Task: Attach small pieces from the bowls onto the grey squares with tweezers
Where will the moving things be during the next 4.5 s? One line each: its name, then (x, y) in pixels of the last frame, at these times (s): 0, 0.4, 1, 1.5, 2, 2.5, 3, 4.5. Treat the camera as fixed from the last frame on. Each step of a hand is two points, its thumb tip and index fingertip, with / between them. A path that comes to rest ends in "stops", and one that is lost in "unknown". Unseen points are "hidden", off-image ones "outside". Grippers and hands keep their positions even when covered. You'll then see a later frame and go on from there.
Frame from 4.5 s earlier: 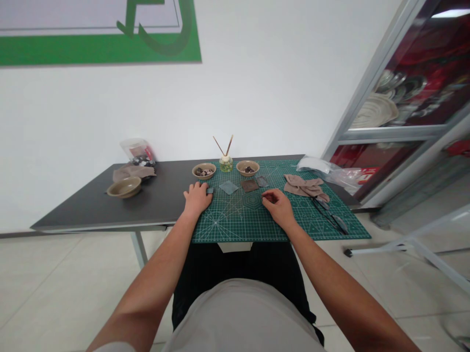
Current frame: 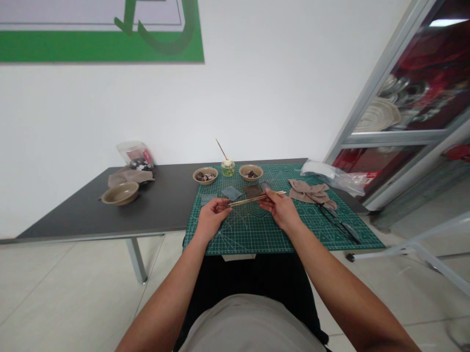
pair of thin wooden sticks: (254, 198) (255, 197) (254, 200) (263, 167) (234, 142) (229, 147) (233, 142) (232, 141)
right hand: (265, 188)/(265, 194) (266, 188)/(266, 194) (262, 189)/(262, 195) (269, 159)/(268, 165) (235, 133)/(236, 141) (229, 139)/(231, 146) (230, 132)/(234, 141) (230, 130)/(231, 137)

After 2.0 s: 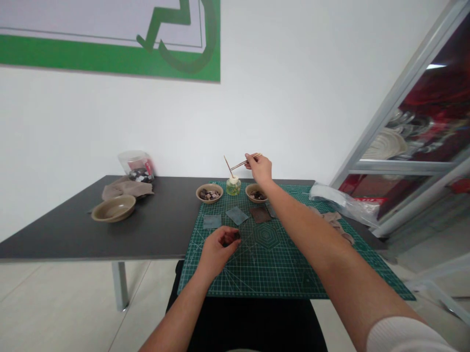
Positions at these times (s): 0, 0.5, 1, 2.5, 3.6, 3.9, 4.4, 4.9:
right hand: (246, 153)/(246, 160) (239, 158)/(240, 165) (242, 151)/(244, 161) (241, 149)/(241, 156) (232, 164)/(233, 171) (232, 165)/(233, 169) (231, 163)/(235, 167) (243, 190)/(246, 185)

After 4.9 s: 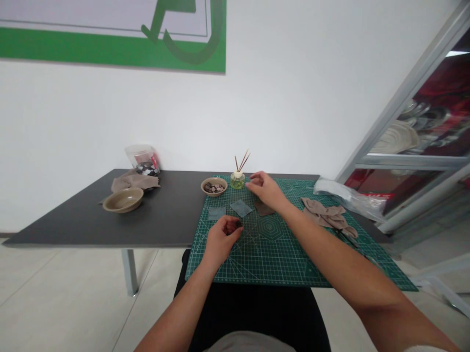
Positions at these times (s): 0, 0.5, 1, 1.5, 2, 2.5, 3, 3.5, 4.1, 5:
tan bowl of dark pieces: (257, 180) (257, 180) (257, 180) (257, 180) (257, 180) (257, 180) (257, 180) (259, 185) (269, 184) (271, 185)
left hand: (242, 228)/(239, 222) (243, 231)/(240, 226) (245, 230)/(239, 220) (242, 231)/(239, 220) (242, 231)/(239, 221) (242, 231)/(239, 222) (242, 232)/(240, 222) (240, 230)/(239, 222) (240, 230)/(241, 226) (242, 232)/(245, 231)
right hand: (247, 182)/(251, 178) (239, 230)/(243, 223) (254, 201)/(254, 197) (258, 188)/(260, 185) (258, 187)/(262, 184) (258, 188)/(261, 184) (258, 188)/(261, 181) (252, 190)/(262, 175) (261, 183)/(273, 173) (217, 189)/(217, 187)

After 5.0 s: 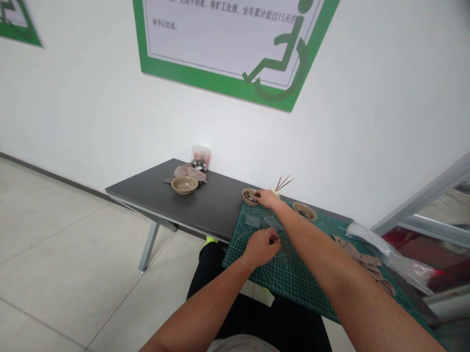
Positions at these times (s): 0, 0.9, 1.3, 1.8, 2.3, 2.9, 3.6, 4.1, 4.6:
small dark piece: hidden hidden (252, 192) (273, 226) (278, 234) stops
left hand: (278, 242)/(279, 242) (278, 245)/(280, 243) (277, 243)/(279, 242) (279, 238)/(278, 236) (281, 241)/(278, 238) (279, 237)/(275, 233) stops
right hand: (255, 198)/(254, 197) (250, 199)/(248, 197) (251, 194)/(249, 191) (275, 222)/(274, 222) (282, 232)/(278, 240) (325, 241)/(333, 239) (319, 239)/(317, 234) (299, 237)/(295, 229) (303, 236)/(302, 229)

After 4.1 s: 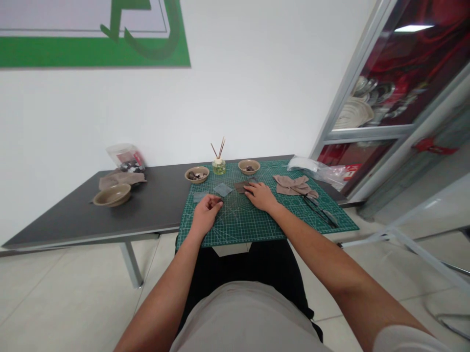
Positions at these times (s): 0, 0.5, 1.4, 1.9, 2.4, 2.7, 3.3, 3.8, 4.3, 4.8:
small grey square sheet: (253, 182) (253, 183) (254, 182) (254, 182) (254, 183) (254, 183) (261, 180) (259, 186) (252, 189) (229, 195)
small dark piece: (220, 200) (220, 200) (220, 201) (220, 201) (221, 201) (221, 202) (222, 200) (230, 197) (230, 198) (226, 197)
left hand: (222, 203)/(220, 201) (222, 204)/(220, 201) (222, 204)/(221, 202) (222, 204)/(221, 201) (222, 204)/(220, 201) (222, 204)/(220, 201) (226, 203)/(223, 198) (233, 201)/(233, 198) (232, 202)/(230, 197) (232, 202)/(229, 199)
right hand: (246, 192)/(244, 187) (250, 189)/(249, 184) (257, 186)/(254, 184) (237, 192)/(241, 184) (247, 185)/(247, 183) (253, 182)/(251, 181) (263, 183)/(262, 179) (261, 186)/(260, 184) (251, 190)/(249, 187) (234, 201)/(226, 194)

